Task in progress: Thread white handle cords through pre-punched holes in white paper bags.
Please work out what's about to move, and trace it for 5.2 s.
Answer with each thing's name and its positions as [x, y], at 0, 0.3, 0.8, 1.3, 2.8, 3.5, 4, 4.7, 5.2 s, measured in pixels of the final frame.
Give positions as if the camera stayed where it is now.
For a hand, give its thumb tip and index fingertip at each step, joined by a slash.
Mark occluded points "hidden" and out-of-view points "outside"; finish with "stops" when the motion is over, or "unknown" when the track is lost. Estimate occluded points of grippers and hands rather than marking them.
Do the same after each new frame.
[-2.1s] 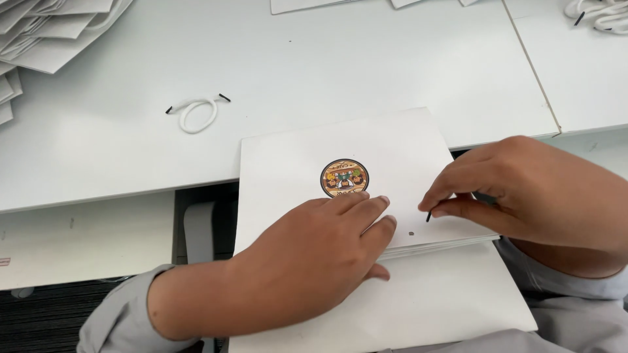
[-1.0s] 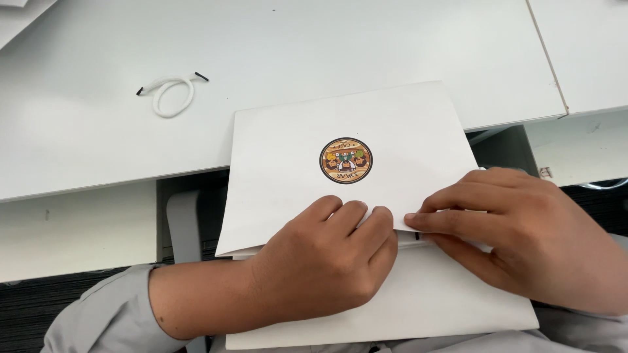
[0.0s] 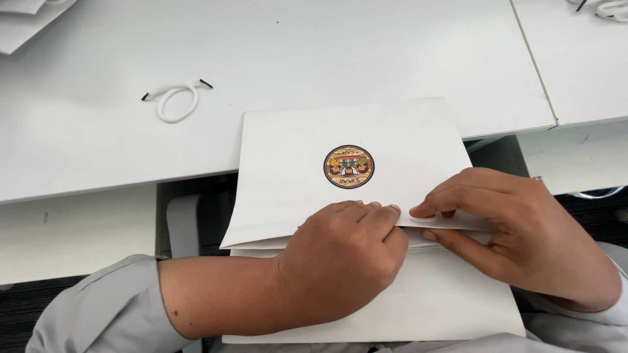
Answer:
white paper bag with round logo: [361, 216] [361, 216] [359, 217] [359, 217] [358, 221] [352, 220] [345, 216] [333, 217] [348, 213]
white handle cord with black tips: [461, 221] [467, 215] [448, 223] [473, 215] [387, 170] [384, 174] [359, 178] [351, 201] [328, 180]
left hand: [384, 240]/[373, 243] [381, 225]/[367, 236] [392, 230]/[367, 229] [396, 255]/[399, 235] [281, 242]/[288, 229] [287, 245]/[287, 236] [283, 241]/[281, 237] [281, 248]/[274, 249] [295, 248]/[278, 243]
right hand: [434, 241]/[427, 214] [445, 219]/[445, 218] [451, 215]/[461, 216] [454, 210]/[456, 202] [395, 167]/[379, 125] [372, 159]/[370, 149] [346, 201]/[338, 187] [326, 235]/[322, 220] [331, 228]/[316, 214]

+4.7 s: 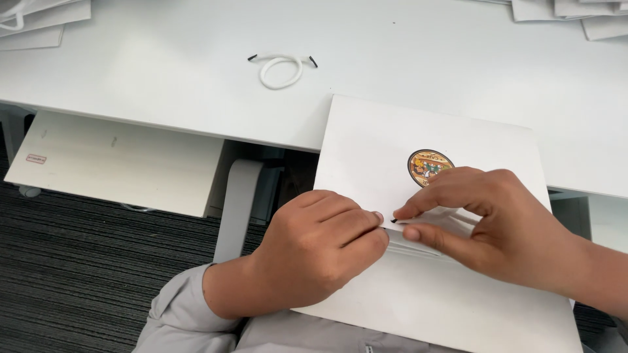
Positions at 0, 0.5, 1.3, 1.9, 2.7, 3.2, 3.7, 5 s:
white paper bag with round logo: [432, 224] [439, 225] [441, 219] [443, 220] [446, 222] [443, 210] [509, 211] [458, 203]
white handle cord with black tips: [446, 214] [436, 187] [435, 209] [436, 177] [477, 178] stops
white handle cord with black tips: [281, 71] [281, 71] [281, 71] [281, 71] [281, 71] [302, 72] [540, 266] outside
left hand: [377, 237]/[372, 236] [390, 242]/[376, 231] [367, 233]/[370, 220] [376, 228]/[365, 223] [342, 158]/[342, 140] [308, 100]/[312, 97] [508, 251]/[552, 253] [480, 241]/[508, 215]
right hand: [409, 239]/[404, 223] [417, 233]/[409, 215] [412, 239]/[405, 215] [434, 223]/[433, 219] [545, 216]/[556, 149] [517, 253]/[522, 173] [551, 306]/[574, 205] [591, 287]/[580, 261]

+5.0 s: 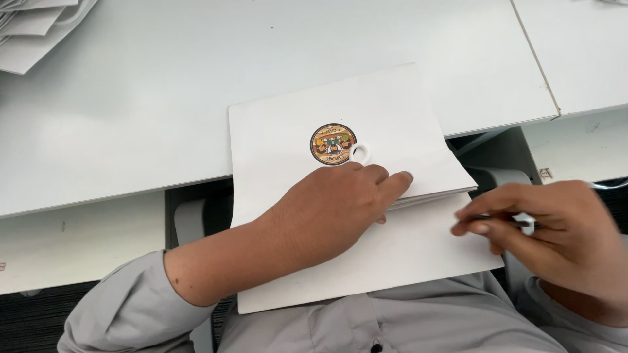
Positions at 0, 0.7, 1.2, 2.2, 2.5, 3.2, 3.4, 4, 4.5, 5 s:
white paper bag with round logo: [351, 186] [339, 184] [351, 193] [341, 190] [342, 191] [337, 188] [335, 190] [342, 193] [336, 192] [323, 192]
white handle cord with black tips: [520, 224] [476, 228] [411, 199] [437, 221] [437, 222] [433, 213] [472, 235] [416, 240] [376, 250] [371, 248]
left hand: [380, 215]/[395, 182] [381, 206]/[389, 196] [362, 201]/[371, 193] [370, 220]/[366, 212] [372, 216]/[369, 212] [349, 217]/[345, 212] [320, 232]/[320, 203] [289, 234]/[291, 200] [287, 228]/[293, 199] [270, 223]/[281, 209]
right hand: [494, 219]/[480, 198] [432, 228]/[430, 216] [416, 211]/[421, 200] [411, 215]/[416, 200] [413, 218]/[418, 203] [431, 226]/[428, 192] [502, 251]/[484, 201] [461, 273]/[436, 238] [441, 307]/[410, 297] [429, 250]/[415, 237]

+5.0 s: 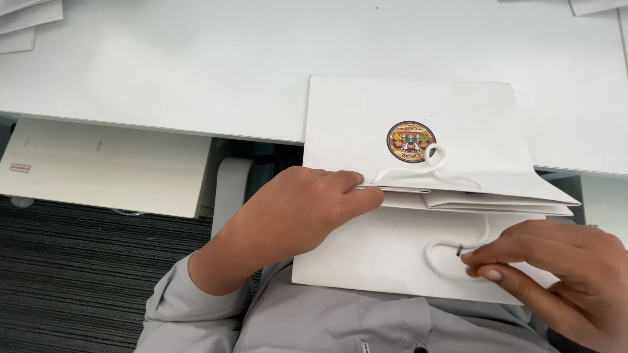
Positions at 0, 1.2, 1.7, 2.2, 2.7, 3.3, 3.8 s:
white paper bag with round logo: [417, 186] [413, 188] [412, 189] [416, 186] [428, 179] stops
white handle cord with black tips: [437, 257] [389, 203] [395, 208] [397, 223] [392, 217] [430, 219] [430, 218]
left hand: [349, 200]/[365, 189] [339, 186]/[369, 187] [343, 192]/[365, 195] [358, 208]/[358, 201] [364, 197]/[356, 198] [362, 197]/[359, 198] [358, 199]/[371, 190]
right hand: [493, 278]/[479, 259] [395, 222]/[385, 212] [397, 210]/[404, 210] [404, 238]/[401, 202] [423, 241]/[407, 214] [425, 254]/[388, 210] [429, 252]/[398, 214]

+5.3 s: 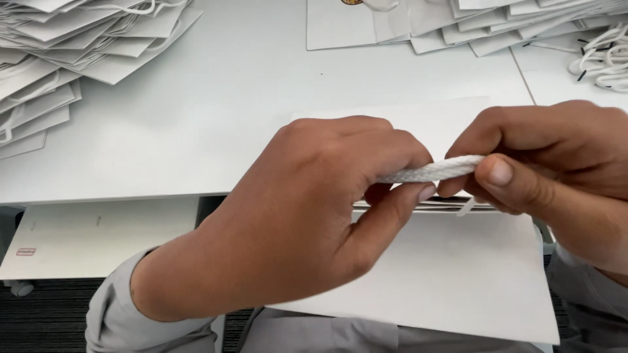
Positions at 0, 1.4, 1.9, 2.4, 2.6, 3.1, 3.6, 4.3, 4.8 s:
white paper bag with round logo: [412, 221] [351, 275] [32, 56] outside outside outside outside hidden hidden
white handle cord with black tips: [442, 169] hidden [285, 34] outside outside outside hidden hidden hidden
white handle cord with black tips: [451, 175] hidden [318, 87] outside outside outside hidden hidden hidden
left hand: [417, 195]/[423, 177] outside/[273, 298] [131, 119]/[142, 101] outside outside [251, 36]/outside [340, 184]/[327, 112] [341, 183]/[340, 112] [326, 163]/[325, 102]

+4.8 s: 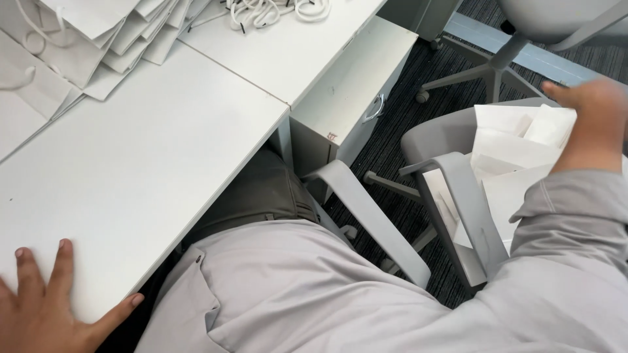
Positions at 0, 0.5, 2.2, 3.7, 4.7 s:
white paper bag with round logo: [520, 201] [551, 192] [538, 189] [139, 289] [50, 290]
left hand: [125, 301]/[55, 258] [123, 306]/[56, 263] [122, 322]/[56, 267] outside/[1, 320] outside
right hand: [540, 92]/[582, 94] [547, 139]/[574, 148] [565, 142]/[578, 142] [228, 291]/[175, 313] unknown

